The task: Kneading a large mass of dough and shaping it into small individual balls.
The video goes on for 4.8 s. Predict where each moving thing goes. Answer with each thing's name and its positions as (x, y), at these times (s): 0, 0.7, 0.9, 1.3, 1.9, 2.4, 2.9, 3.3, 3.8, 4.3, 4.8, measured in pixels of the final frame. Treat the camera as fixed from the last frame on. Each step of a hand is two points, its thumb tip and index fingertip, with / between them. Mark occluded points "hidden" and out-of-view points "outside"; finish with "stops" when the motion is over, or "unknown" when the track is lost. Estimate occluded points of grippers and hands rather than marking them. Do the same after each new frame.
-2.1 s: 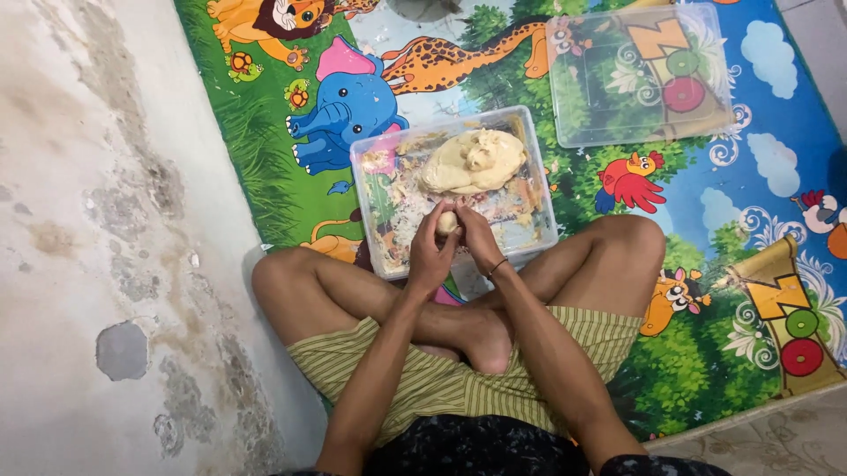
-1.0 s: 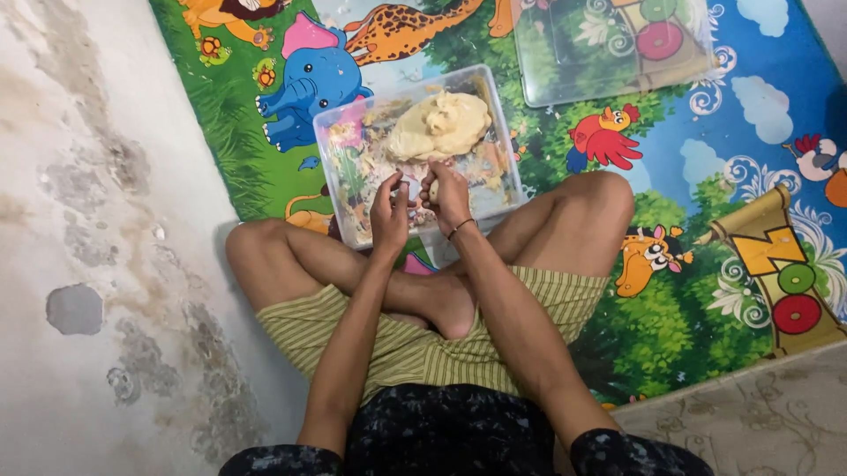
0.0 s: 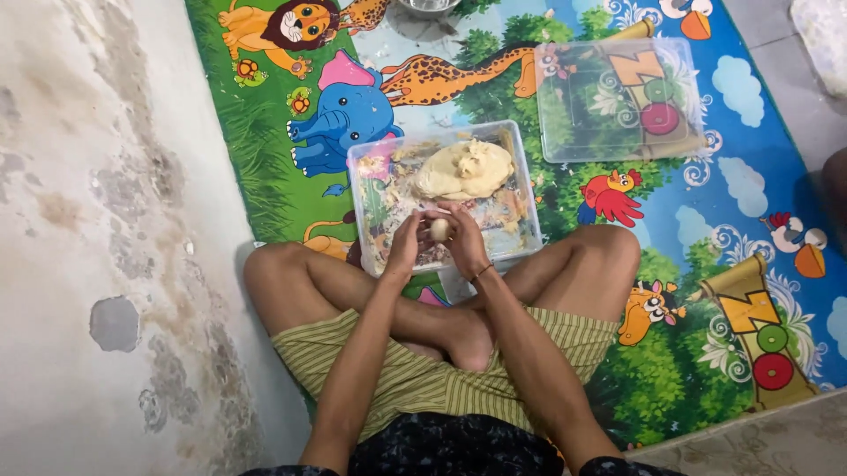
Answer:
small dough ball: (439, 230) (447, 231) (464, 236) (427, 249) hidden hidden hidden hidden hidden (447, 298) (436, 277)
left hand: (416, 210)/(436, 216) (437, 201)/(451, 219) (416, 197)/(437, 209) (410, 217)/(445, 212) (353, 220)/(408, 186) (367, 228)/(419, 200) (425, 234)/(410, 223) (389, 252)/(445, 232) (400, 252)/(458, 233) (403, 277)/(461, 254) (420, 264)/(448, 255)
right hand: (449, 207)/(438, 205) (457, 204)/(445, 213) (465, 206)/(461, 222) (419, 216)/(424, 195) (398, 276)/(384, 234) (380, 300)/(366, 269) (399, 283)/(390, 252) (399, 293)/(391, 263) (426, 293)/(413, 263) (451, 283)/(435, 245) (486, 247)/(470, 231)

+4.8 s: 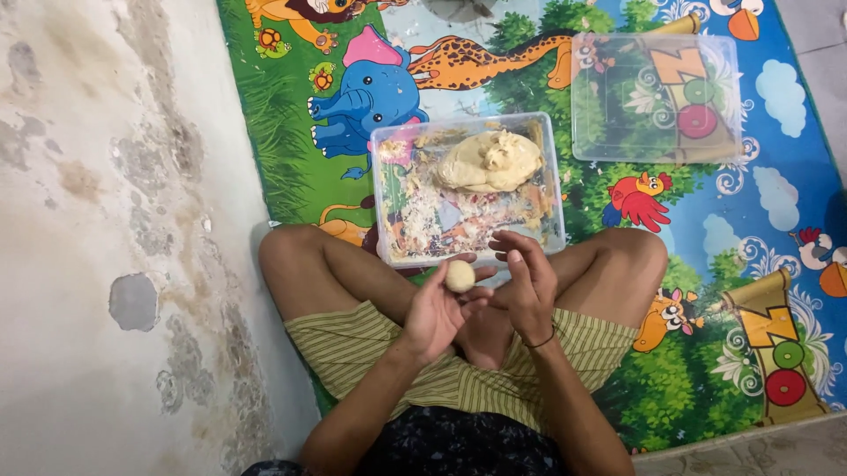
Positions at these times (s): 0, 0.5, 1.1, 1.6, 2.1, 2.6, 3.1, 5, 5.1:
small dough ball: (459, 276) (454, 282) (452, 279) (449, 273) (442, 271) hidden hidden hidden hidden
left hand: (444, 262)/(472, 255) (438, 264)/(466, 265) (436, 263)/(461, 260) (436, 256)/(456, 259) (462, 250)/(463, 256) (442, 223)/(484, 218) (381, 235)/(434, 213) (409, 241)/(459, 232) (392, 236)/(456, 206)
right hand: (516, 250)/(500, 233) (472, 286)/(469, 279) (465, 283)/(466, 279) (471, 276)/(471, 266) (490, 261)/(482, 249) (415, 307)/(410, 246) (432, 303)/(418, 265) (446, 290)/(434, 262) (425, 316)/(412, 288)

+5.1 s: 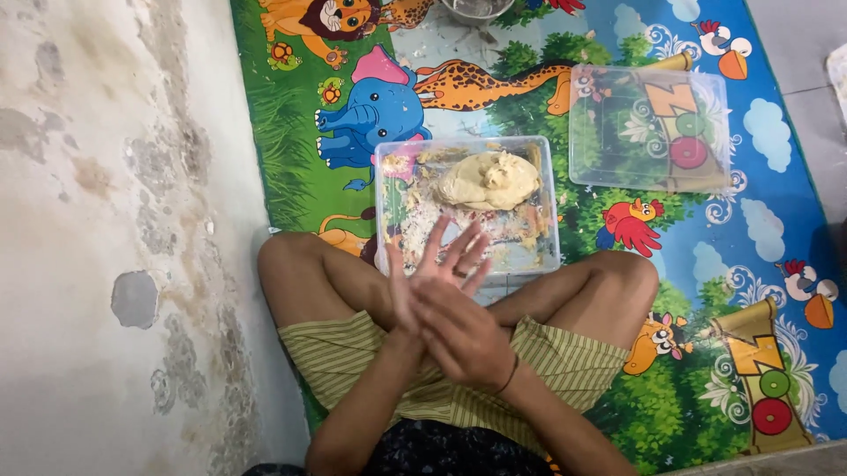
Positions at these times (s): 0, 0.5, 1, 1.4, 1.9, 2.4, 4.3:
left hand: (392, 248)/(455, 221) (401, 254)/(463, 229) (392, 265)/(468, 248) (405, 271)/(472, 255) (383, 260)/(459, 241) (374, 246)/(438, 211) (441, 266)/(424, 254)
right hand: (422, 327)/(410, 299) (413, 336)/(398, 306) (417, 310)/(409, 283) (413, 321)/(406, 294) (420, 316)/(415, 286) (416, 325)/(407, 294) (422, 311)/(410, 282)

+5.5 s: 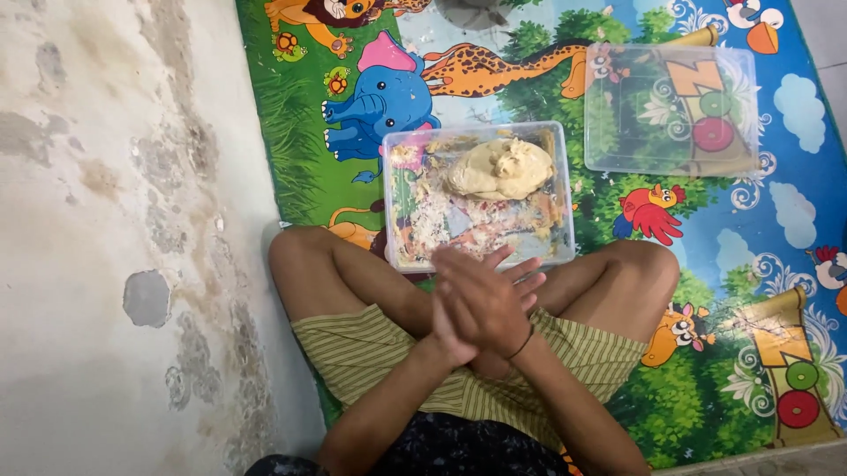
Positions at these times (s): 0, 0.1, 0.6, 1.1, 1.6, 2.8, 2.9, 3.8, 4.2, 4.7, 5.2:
small dough ball: hidden hidden hidden hidden hidden (461, 267) (475, 266) (471, 278) (505, 276) (470, 276) (476, 276)
left hand: (436, 255)/(506, 238) (415, 245)/(484, 229) (392, 233)/(461, 207) (400, 239)/(456, 211) (418, 254)/(475, 228) (443, 253)/(472, 251) (455, 257)/(483, 246) (453, 246)/(479, 271) (449, 251)/(468, 260) (444, 244)/(471, 264) (458, 248)/(471, 259)
right hand: (446, 294)/(431, 268) (450, 286)/(438, 262) (436, 302)/(429, 278) (421, 321)/(410, 294) (418, 313)/(406, 285) (493, 258)/(472, 254) (493, 251)/(474, 254) (505, 259)/(491, 261) (527, 248)/(511, 264) (495, 255)/(484, 261) (513, 244)/(495, 260)

